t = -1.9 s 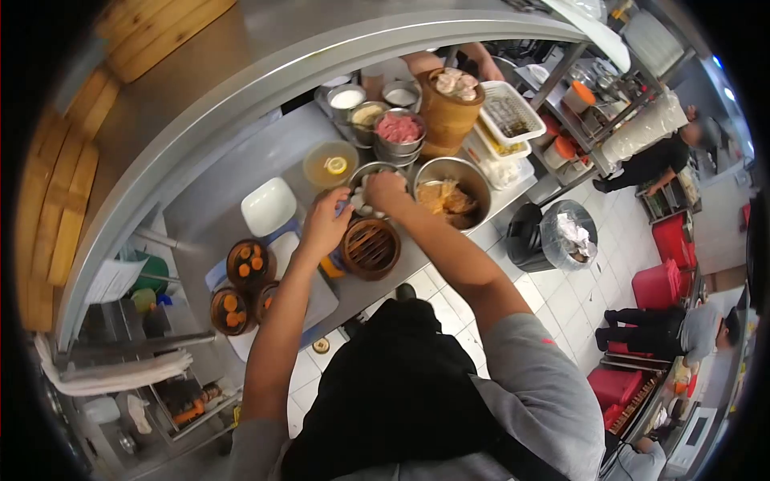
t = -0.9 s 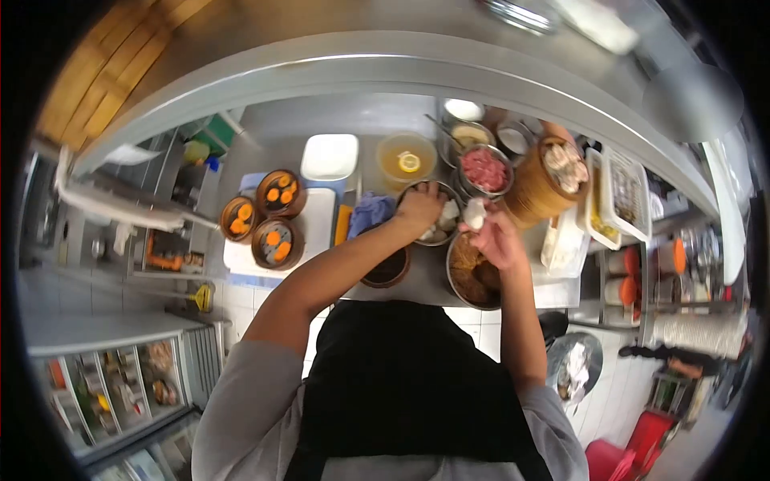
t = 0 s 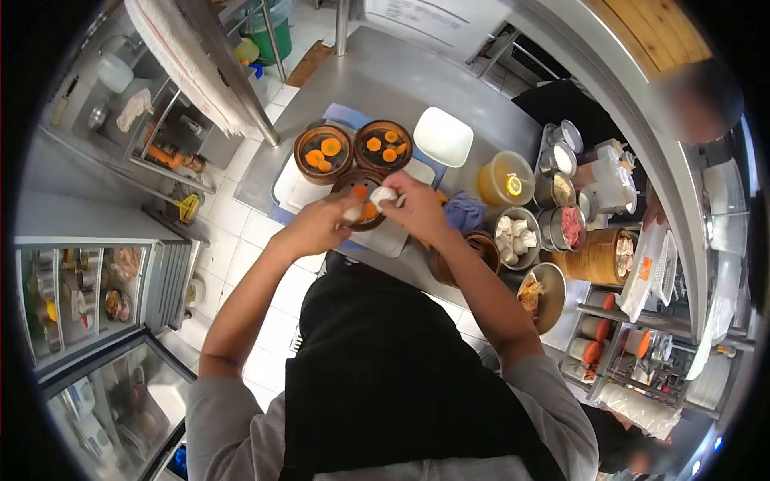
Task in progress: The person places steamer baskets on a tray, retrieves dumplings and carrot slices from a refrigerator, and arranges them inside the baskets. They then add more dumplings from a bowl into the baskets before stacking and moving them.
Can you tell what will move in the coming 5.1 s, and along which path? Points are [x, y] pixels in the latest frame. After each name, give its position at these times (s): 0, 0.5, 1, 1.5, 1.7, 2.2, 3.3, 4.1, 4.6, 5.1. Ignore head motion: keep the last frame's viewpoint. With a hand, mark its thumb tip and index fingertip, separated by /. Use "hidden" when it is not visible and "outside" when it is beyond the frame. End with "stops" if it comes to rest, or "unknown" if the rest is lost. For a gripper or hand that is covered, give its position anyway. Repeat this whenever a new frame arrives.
white dumpling: [383, 196] [386, 204] [384, 203] [357, 209] stops
white dumpling: [351, 214] [356, 211] [357, 186] [356, 189] stops
white dumpling: hidden hidden hidden hidden hidden hidden [359, 189] [372, 203] stops
white dumpling: hidden hidden hidden hidden hidden hidden hidden hidden [541, 258] [457, 180]
left hand: [342, 223]/[356, 201] [357, 212]/[363, 207] [351, 194]/[358, 179] [359, 188]/[358, 181] [362, 186]/[364, 175] [485, 226]/[492, 211] [353, 218]/[360, 199] [507, 233]/[506, 231] [504, 231]/[504, 227] [401, 151]/[400, 139]
right hand: [383, 203]/[388, 185] [388, 208]/[393, 188] [386, 211]/[390, 190] [361, 215]/[369, 200] [397, 206]/[406, 197] [497, 239]/[495, 222] [377, 205]/[365, 198] [526, 239]/[525, 228] [547, 261]/[546, 243] [461, 185]/[464, 168]

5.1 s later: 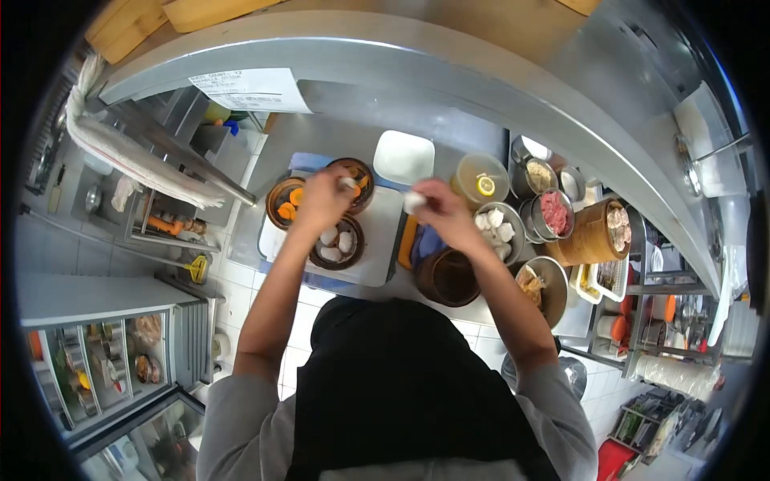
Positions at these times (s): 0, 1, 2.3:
white dumpling: [413, 202] [351, 173] [351, 173]
left hand: [354, 188]/[352, 176] [454, 221]/[455, 202] [506, 231]/[501, 223]
right hand: [418, 206]/[418, 188] [497, 230]/[509, 220] [549, 289]/[537, 270]

